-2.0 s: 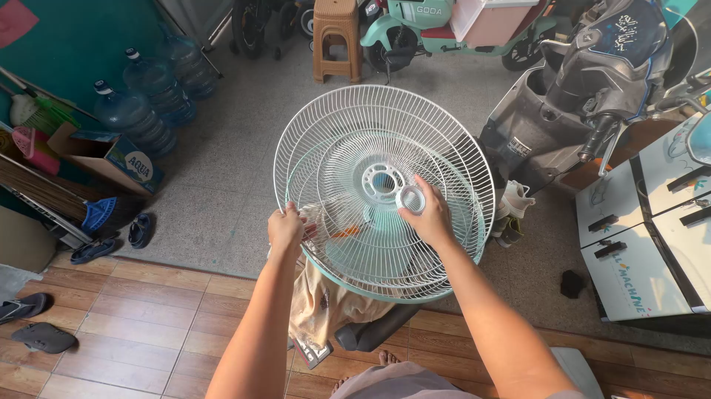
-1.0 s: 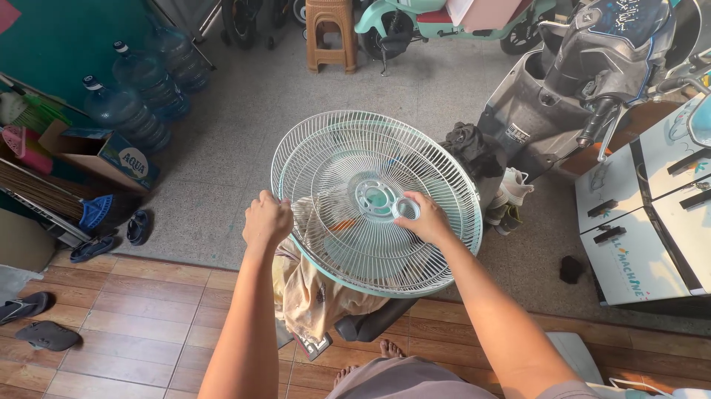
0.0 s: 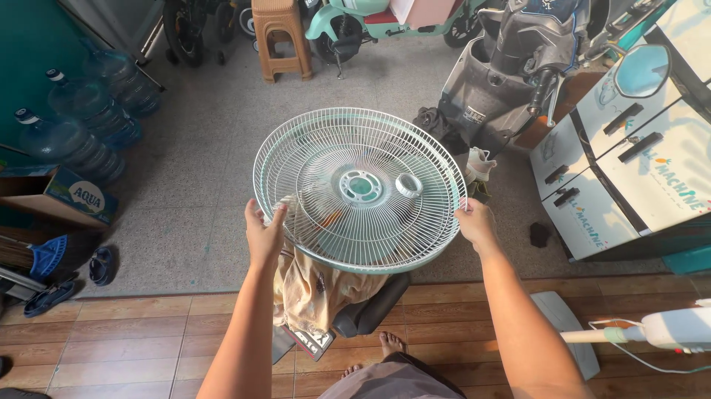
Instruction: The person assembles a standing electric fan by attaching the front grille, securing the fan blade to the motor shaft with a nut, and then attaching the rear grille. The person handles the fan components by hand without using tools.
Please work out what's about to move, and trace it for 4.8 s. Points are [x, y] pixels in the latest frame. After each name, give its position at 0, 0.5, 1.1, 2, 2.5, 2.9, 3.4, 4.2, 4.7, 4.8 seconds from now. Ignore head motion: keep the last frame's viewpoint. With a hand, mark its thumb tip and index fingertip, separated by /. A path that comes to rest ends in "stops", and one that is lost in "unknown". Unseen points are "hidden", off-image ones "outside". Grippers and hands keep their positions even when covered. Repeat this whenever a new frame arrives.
white wire fan grille: [359, 186] [359, 184] [362, 187] [362, 186] [363, 186] [362, 164] [352, 130] [287, 101] [365, 134] [381, 141]
white plastic ring nut: [408, 185] [408, 185] [408, 185] [460, 190] [458, 198] [465, 189] [457, 186] [408, 228] [406, 241] [406, 241]
left hand: [284, 206]/[251, 199] [290, 203]/[245, 190] [241, 206]/[243, 215] [292, 206]/[285, 199] [286, 225]/[279, 199] [276, 217]/[255, 181] [248, 197]/[219, 159] [205, 196]/[169, 159] [244, 200]/[233, 159] [253, 201]/[246, 158]
right hand: [457, 212]/[457, 204] [452, 220]/[479, 204] [442, 199]/[448, 187] [453, 192]/[469, 184] [449, 198]/[464, 187] [457, 192]/[475, 179] [445, 190]/[471, 168] [402, 231]/[417, 206] [504, 175]/[500, 175] [515, 189]/[507, 186]

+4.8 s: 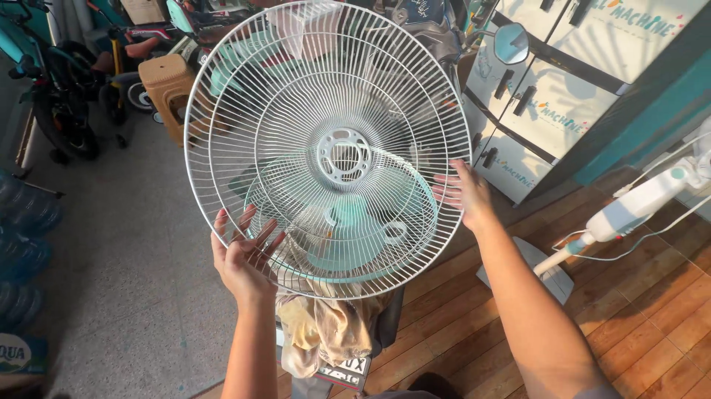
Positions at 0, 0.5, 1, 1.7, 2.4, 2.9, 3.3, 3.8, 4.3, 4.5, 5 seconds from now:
white wire fan grille: [342, 155] [459, 153] [619, 169] outside outside [700, 194] [697, 191] [680, 202] [682, 191] stops
left hand: [246, 244]/[223, 209] [337, 205]/[326, 177] [458, 202]/[453, 189] [536, 170]/[545, 173] [600, 122]/[601, 134] [601, 131]/[597, 139] [603, 132]/[598, 137] [575, 152]/[575, 156] [583, 141]/[583, 149] stops
right hand: [458, 161]/[450, 164] [593, 219]/[567, 207] outside outside outside outside outside outside outside outside outside

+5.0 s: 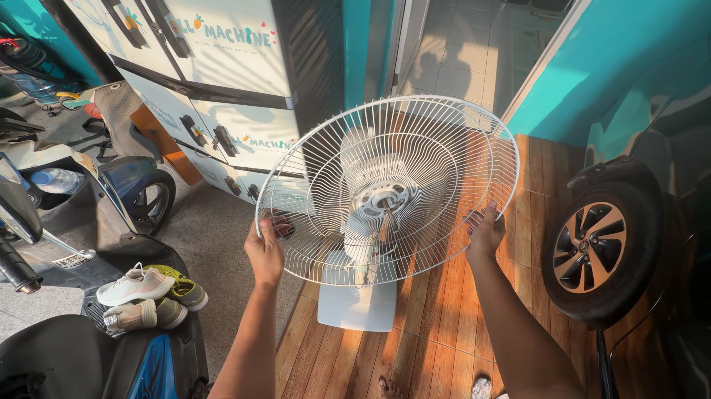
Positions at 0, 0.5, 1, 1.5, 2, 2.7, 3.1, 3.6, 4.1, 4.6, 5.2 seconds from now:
left hand: [264, 217]/[281, 216] [268, 217]/[284, 214] [269, 207]/[280, 204] [269, 209]/[277, 208] [270, 212]/[282, 214] [280, 204]/[273, 211] [283, 209]/[274, 215] [299, 196]/[272, 184] [303, 190]/[275, 171] [290, 196]/[273, 184] [289, 193]/[278, 190]
right hand: [495, 202]/[484, 211] [495, 198]/[487, 203] [475, 199]/[479, 206] [476, 198]/[487, 198] [500, 186]/[487, 185] [450, 197]/[464, 186] [380, 190]/[393, 184] [375, 188]/[391, 180] [376, 191]/[392, 184] [384, 188]/[389, 183] [393, 191]/[393, 186]

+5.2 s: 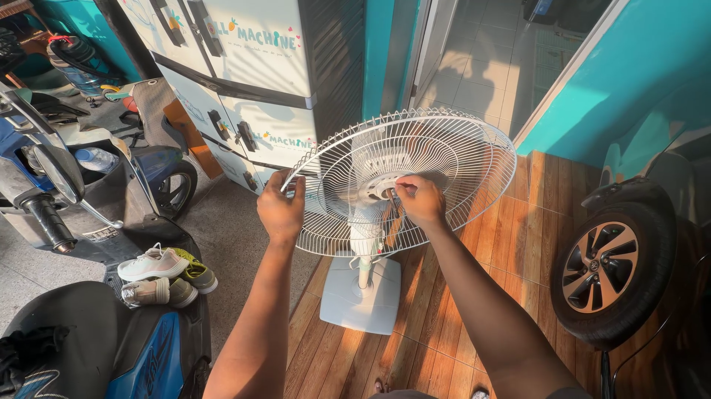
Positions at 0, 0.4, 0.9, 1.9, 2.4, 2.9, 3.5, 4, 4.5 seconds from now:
white wire fan grille: [389, 186] [389, 186] [389, 185] [388, 185] [388, 183] [391, 181] [410, 176] stops
left hand: [301, 178]/[292, 175] [304, 176]/[295, 181] [304, 176]/[293, 182] [300, 176]/[288, 175] [305, 177]/[289, 175] [311, 202]/[263, 182] [195, 349]/[134, 343] outside outside
right hand: [398, 186]/[399, 183] [399, 188]/[400, 183] [397, 188]/[399, 181] [397, 188]/[399, 178] [399, 190]/[401, 178] [372, 204]/[372, 192] [202, 312]/[189, 300] outside outside

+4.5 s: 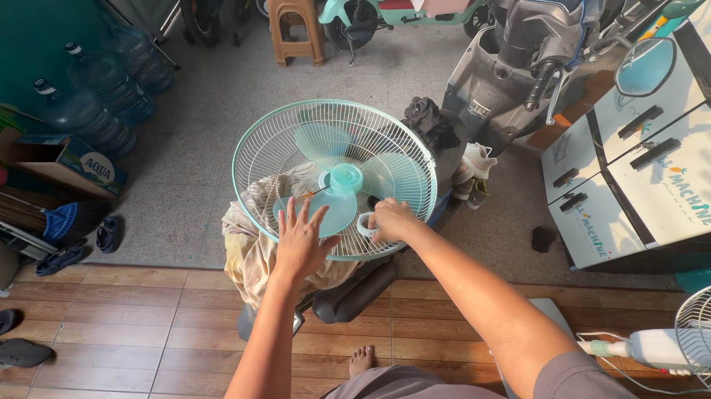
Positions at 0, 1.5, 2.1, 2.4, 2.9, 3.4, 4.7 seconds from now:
white wire fan grille: [697, 336] [697, 336] [697, 336] outside outside outside outside
white plastic ring nut: [368, 224] outside outside outside outside outside outside
left hand: [339, 241]/[325, 204] outside outside outside outside outside outside
right hand: [374, 244]/[371, 230] outside outside outside outside outside outside

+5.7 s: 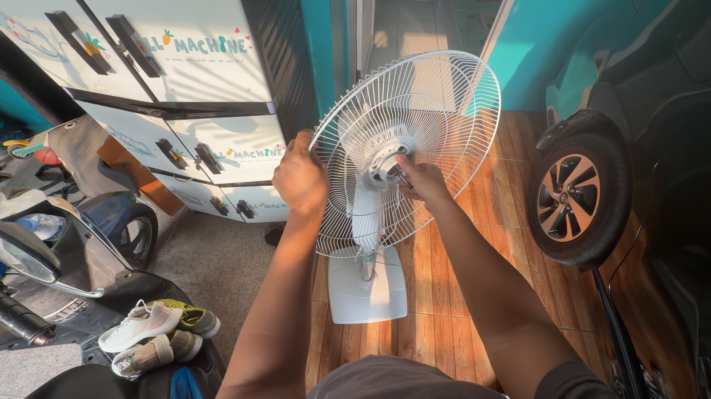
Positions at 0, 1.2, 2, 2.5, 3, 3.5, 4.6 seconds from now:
right hand: [398, 157]/[404, 173] [387, 172]/[410, 158] [399, 158]/[414, 163] [405, 159]/[404, 182] [380, 180]/[408, 158] [405, 158]/[418, 162] [395, 171]/[416, 176]

